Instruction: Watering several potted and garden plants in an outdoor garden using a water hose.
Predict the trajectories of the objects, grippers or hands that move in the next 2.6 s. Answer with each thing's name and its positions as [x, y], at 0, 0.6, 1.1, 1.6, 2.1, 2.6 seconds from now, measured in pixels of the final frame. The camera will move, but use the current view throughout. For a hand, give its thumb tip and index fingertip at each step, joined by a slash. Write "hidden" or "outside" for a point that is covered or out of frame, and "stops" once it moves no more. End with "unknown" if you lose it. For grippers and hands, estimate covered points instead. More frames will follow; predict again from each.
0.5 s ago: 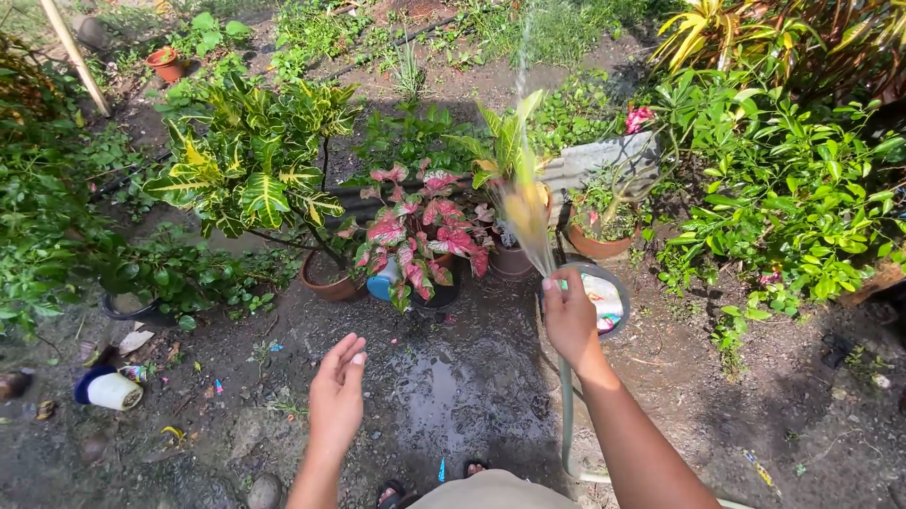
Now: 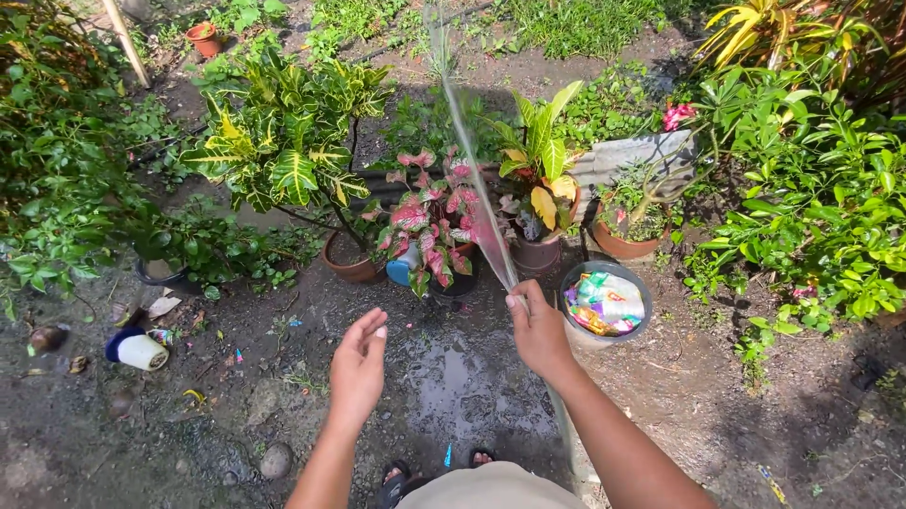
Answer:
pale green garden hose: [558, 407] [541, 425] [511, 378] [515, 287] [517, 282] [505, 286]
left hand: [381, 331]/[378, 311] [420, 338]/[423, 324] [459, 281]/[491, 298] [509, 207]/[525, 240] [524, 204]/[529, 235] [498, 221]/[508, 242]
right hand: [510, 299]/[516, 296] [476, 317]/[481, 313] [477, 276]/[480, 281] [515, 284]/[510, 294] [510, 285]/[509, 294] [501, 287]/[507, 281]

